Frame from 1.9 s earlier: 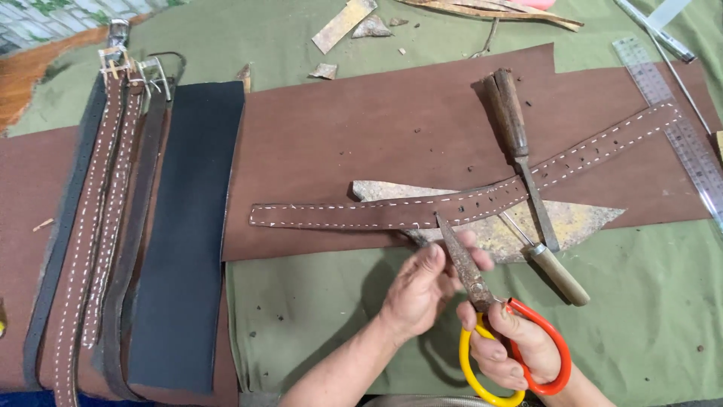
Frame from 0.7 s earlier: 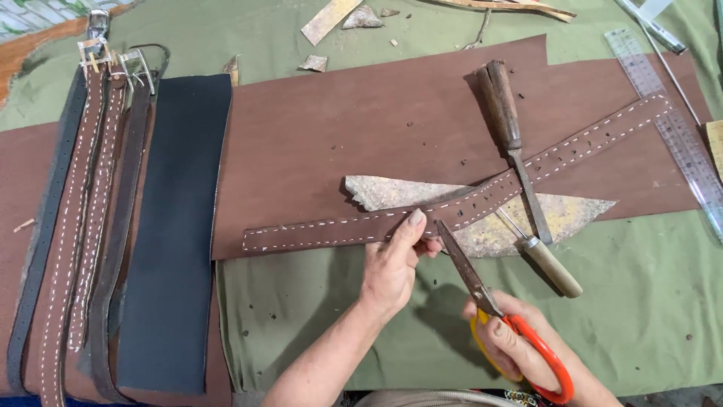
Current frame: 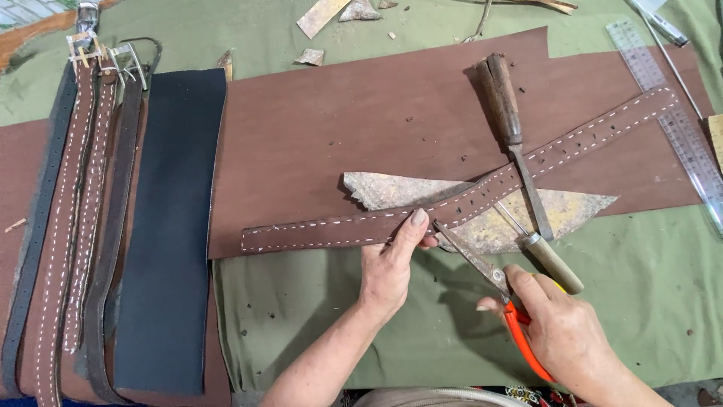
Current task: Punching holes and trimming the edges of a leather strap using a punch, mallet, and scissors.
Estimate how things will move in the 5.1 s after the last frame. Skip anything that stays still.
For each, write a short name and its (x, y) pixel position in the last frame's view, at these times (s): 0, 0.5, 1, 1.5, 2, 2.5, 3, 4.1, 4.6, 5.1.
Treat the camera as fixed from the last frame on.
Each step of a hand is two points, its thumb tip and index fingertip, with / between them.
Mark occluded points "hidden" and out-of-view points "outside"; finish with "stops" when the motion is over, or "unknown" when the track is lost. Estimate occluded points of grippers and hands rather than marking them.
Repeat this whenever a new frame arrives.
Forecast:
brown stitched leather strap with holes: (467, 206) (473, 201) (473, 201) (458, 178) (451, 190) (443, 179) (439, 179) (455, 181) stops
scissors with red and yellow handles: (505, 296) (505, 298) (502, 301) (510, 298) (491, 300) (479, 295) (484, 277) (471, 273) stops
left hand: (420, 217)/(427, 228) (452, 241)/(463, 242) (462, 238)/(478, 250) (382, 210)/(419, 204) (408, 213)/(417, 228) (368, 197)/(388, 215) (383, 204)/(388, 214) (399, 191)/(396, 195) (400, 191)/(406, 198) (401, 188)/(406, 196)
right hand: (483, 308)/(508, 278) (480, 310)/(489, 286) (480, 309)/(493, 286) (511, 305)/(482, 301) (518, 297)/(461, 319) (503, 291)/(453, 315) (514, 267)/(459, 292) (507, 260)/(443, 297) (499, 267)/(444, 293) (493, 267)/(447, 292)

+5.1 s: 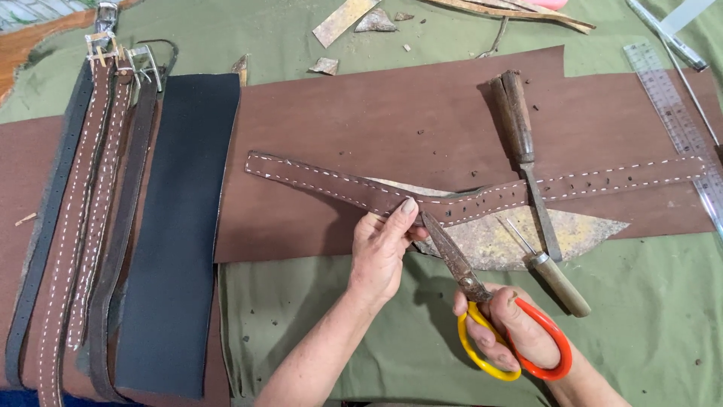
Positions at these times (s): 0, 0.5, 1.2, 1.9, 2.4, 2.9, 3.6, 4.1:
scissors with red and yellow handles: (481, 297) (490, 288) (480, 296) (500, 292) (493, 297) (492, 295) (492, 295) (493, 301)
left hand: (413, 206)/(417, 214) (431, 223)/(446, 247) (450, 242)/(472, 252) (412, 208)/(418, 219) (415, 211)/(421, 228) (414, 208)/(430, 214) (415, 210)/(437, 213) (413, 208)/(430, 221)
right hand: (504, 292)/(455, 313) (523, 276)/(471, 310) (483, 299)/(462, 317) (542, 285)/(471, 317) (530, 289)/(462, 325) (528, 285)/(464, 321) (525, 289)/(469, 318) (492, 303)/(474, 328)

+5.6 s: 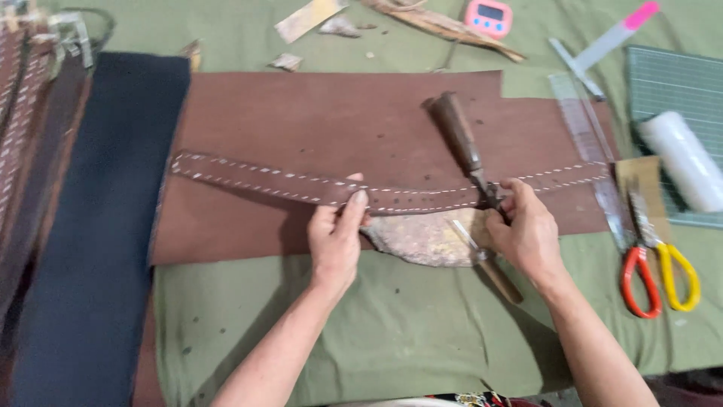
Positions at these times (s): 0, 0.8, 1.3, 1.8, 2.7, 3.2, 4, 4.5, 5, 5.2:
brown stitched leather strap with holes: (402, 201) (405, 194) (400, 193) (401, 188) (421, 217) (477, 241) (465, 219) (502, 215) (493, 215) (481, 216)
large wooden-handled chisel: (472, 165) (501, 129) stops
small awl punch with pale wooden handle: (488, 268) (488, 268) (520, 261) (554, 187) (672, 219) hidden hidden (638, 296) (597, 268) (582, 266)
left hand: (361, 195)/(357, 182) (366, 194)/(366, 192) (365, 195)/(367, 199) (360, 192)/(364, 197) (375, 222)/(372, 223) (397, 262)/(380, 269) (297, 227)/(311, 234) (211, 158)/(210, 148) (410, 244)/(402, 208) (417, 241)/(409, 217)
right hand: (491, 217)/(503, 186) (507, 207)/(507, 170) (497, 254)/(497, 246) (532, 190)/(541, 185) (650, 202)/(650, 198) unknown

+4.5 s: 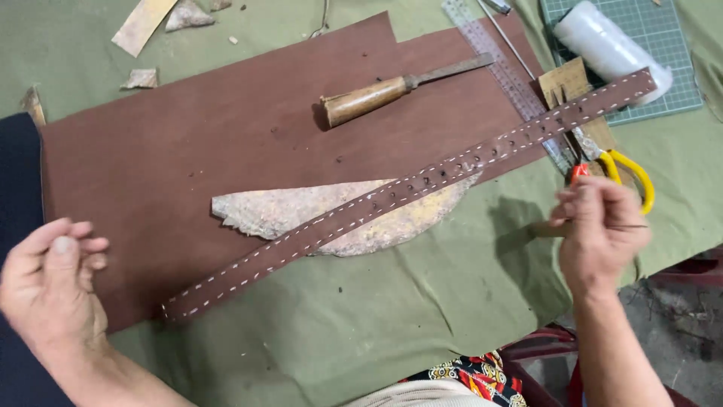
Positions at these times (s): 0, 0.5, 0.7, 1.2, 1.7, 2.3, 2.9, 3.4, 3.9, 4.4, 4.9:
brown stitched leather strap with holes: (424, 181) (414, 184) (402, 189) (397, 182) (391, 182) (385, 186) (378, 187) (375, 187) (375, 183) (414, 182) (414, 182)
small awl punch with pale wooden handle: (571, 228) (534, 204) (518, 208) (460, 245) (443, 210) (410, 158) (408, 158) (408, 158) (398, 175) (336, 193) (343, 184)
left hand: (67, 236)/(65, 224) (334, 246)/(310, 213) (340, 241)/(320, 220) (339, 222)/(326, 209) (336, 222)/(330, 204) (337, 222)/(328, 203) (336, 223)/(325, 202) (339, 221)/(325, 202) (335, 219)/(321, 198) (362, 200)/(349, 161) (367, 198)/(358, 171)
right hand: (586, 187)/(582, 184) (518, 212)/(534, 179) (513, 222)/(531, 199) (475, 263)/(451, 248) (429, 234)/(420, 202) (387, 161)/(390, 170) (381, 163)/(384, 172) (380, 163)/(384, 173) (366, 191)/(394, 193) (342, 204)/(358, 202) (406, 95)/(401, 69)

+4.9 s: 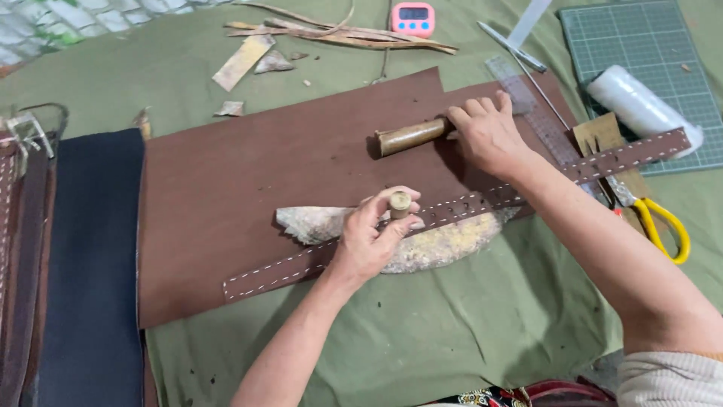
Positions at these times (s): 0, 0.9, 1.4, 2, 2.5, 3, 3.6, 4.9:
brown stitched leather strap with holes: (465, 207) (465, 207) (465, 207) (453, 202) (457, 202) (457, 203) (460, 203) (430, 223)
large wooden-handled chisel: (447, 124) (455, 204) (437, 192) (416, 204) (418, 204) (418, 204) (417, 204) (438, 208)
small awl punch with pale wooden handle: (399, 206) (401, 217) (390, 211) (376, 197) (368, 196) (369, 197) (377, 203) (397, 217)
left hand: (420, 220)/(414, 196) (420, 223)/(420, 210) (409, 230)/(404, 202) (397, 214)/(376, 192) (379, 208)/(377, 178) (383, 210)/(379, 182) (393, 219)/(384, 189) (407, 230)/(396, 211)
right hand: (453, 137)/(451, 115) (482, 225)/(453, 181) (427, 202)/(429, 197) (411, 226)/(416, 195) (413, 226)/(416, 199) (411, 227)/(414, 200) (413, 228)/(415, 200) (457, 226)/(439, 180)

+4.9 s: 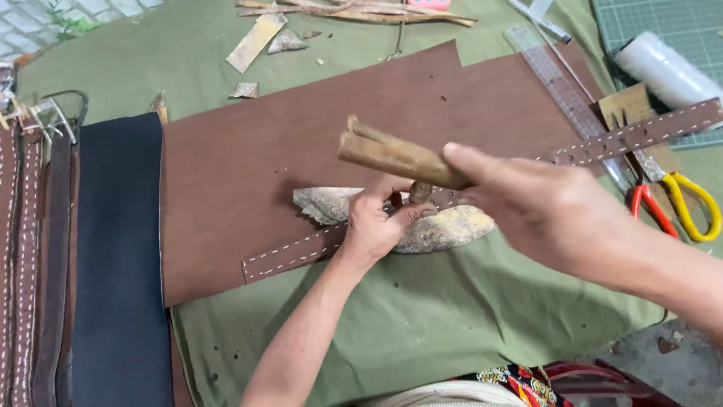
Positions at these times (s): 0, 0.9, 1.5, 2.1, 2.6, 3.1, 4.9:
brown stitched leather strap with holes: (458, 196) (490, 173) (497, 175) (497, 180) (493, 178) (492, 177) (508, 175)
large wooden-handled chisel: (465, 181) (449, 165) (453, 168) (442, 164) (450, 168) (451, 169) (459, 194)
small awl punch with pale wooden handle: (420, 192) (401, 187) (394, 144) (388, 141) (356, 170) (383, 176) hidden
left hand: (431, 205)/(420, 186) (420, 198)/(408, 171) (402, 158)/(359, 127) (409, 154)/(390, 135) (371, 178)/(356, 153) (399, 188)/(388, 161) (433, 205)/(429, 188)
right hand: (486, 199)/(470, 149) (434, 193)/(450, 144) (437, 194)/(451, 147) (426, 207)/(451, 145) (431, 200)/(451, 149) (432, 199)/(451, 150) (471, 216)/(462, 161)

